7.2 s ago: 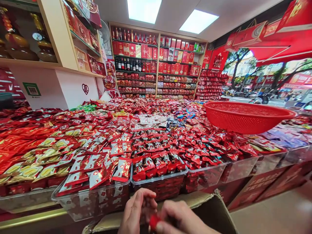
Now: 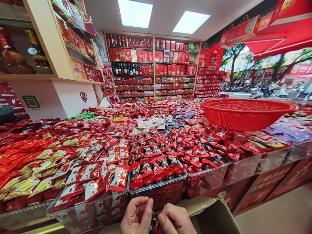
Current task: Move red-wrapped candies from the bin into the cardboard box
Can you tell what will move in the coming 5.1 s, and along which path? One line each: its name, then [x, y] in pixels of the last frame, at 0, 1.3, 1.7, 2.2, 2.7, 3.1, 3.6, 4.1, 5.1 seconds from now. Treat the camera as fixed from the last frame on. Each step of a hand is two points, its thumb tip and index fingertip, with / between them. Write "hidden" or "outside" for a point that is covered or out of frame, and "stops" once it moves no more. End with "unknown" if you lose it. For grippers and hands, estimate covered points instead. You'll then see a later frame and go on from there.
red-wrapped candy: [155, 222] [157, 213] [158, 218] [159, 211] [154, 162] [142, 144] hidden hidden hidden
left hand: [154, 201]/[148, 199] [158, 207]/[155, 206] [154, 207]/[150, 196] [160, 210]/[151, 193] [149, 207]/[147, 194] [151, 209]/[151, 197] [153, 211]/[155, 200] [154, 211]/[157, 202] [156, 211]/[160, 205]
right hand: [159, 216]/[166, 232] outside/[162, 230] [165, 216]/[167, 216] [165, 215]/[171, 215] [156, 165]/[161, 165] [143, 143]/[144, 144] [147, 137]/[147, 138] [152, 137]/[150, 139] [156, 132]/[156, 134]

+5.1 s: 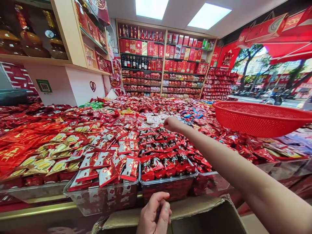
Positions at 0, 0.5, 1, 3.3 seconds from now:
right hand: [165, 128]/[165, 129] [159, 130]/[163, 126] [162, 133]/[165, 131] outside

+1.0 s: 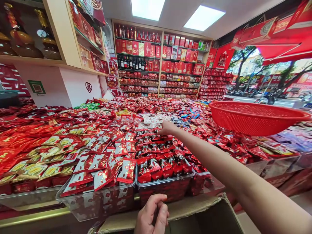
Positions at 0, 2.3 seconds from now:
left hand: [165, 205]/[166, 200] [156, 198]/[159, 194]
right hand: [159, 133]/[162, 132] outside

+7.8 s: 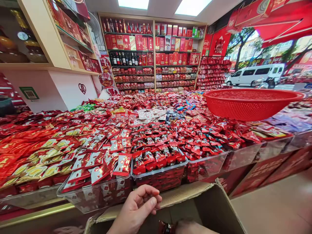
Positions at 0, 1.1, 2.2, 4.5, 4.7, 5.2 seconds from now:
red-wrapped candy: hidden [162, 195] [166, 203] hidden hidden hidden
red-wrapped candy: hidden hidden hidden hidden outside [161, 201]
left hand: [157, 196]/[160, 194] [162, 200]/[161, 179] [157, 191]/[159, 181] [157, 191]/[159, 189] [157, 195]/[163, 196] [157, 190]/[160, 191]
right hand: outside [166, 177]/[171, 192] [172, 221]/[165, 199] outside outside [165, 188]/[171, 203]

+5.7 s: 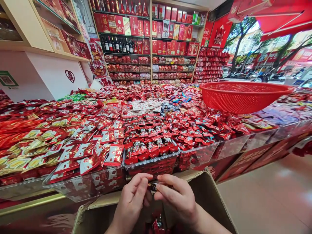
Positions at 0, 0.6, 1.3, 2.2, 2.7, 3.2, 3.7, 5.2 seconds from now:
red-wrapped candy: [153, 187] [150, 187] [158, 156] [148, 148] [150, 149] stops
left hand: [147, 178]/[153, 179] [148, 179]/[146, 174] [139, 177]/[141, 168] [135, 169]/[136, 157] [128, 176]/[132, 170] [141, 193]/[144, 183] [148, 188]/[153, 184] [149, 178]/[147, 171]
right hand: [160, 195]/[155, 189] [154, 191]/[158, 189] [161, 156]/[166, 159] [151, 152]/[153, 156] unknown

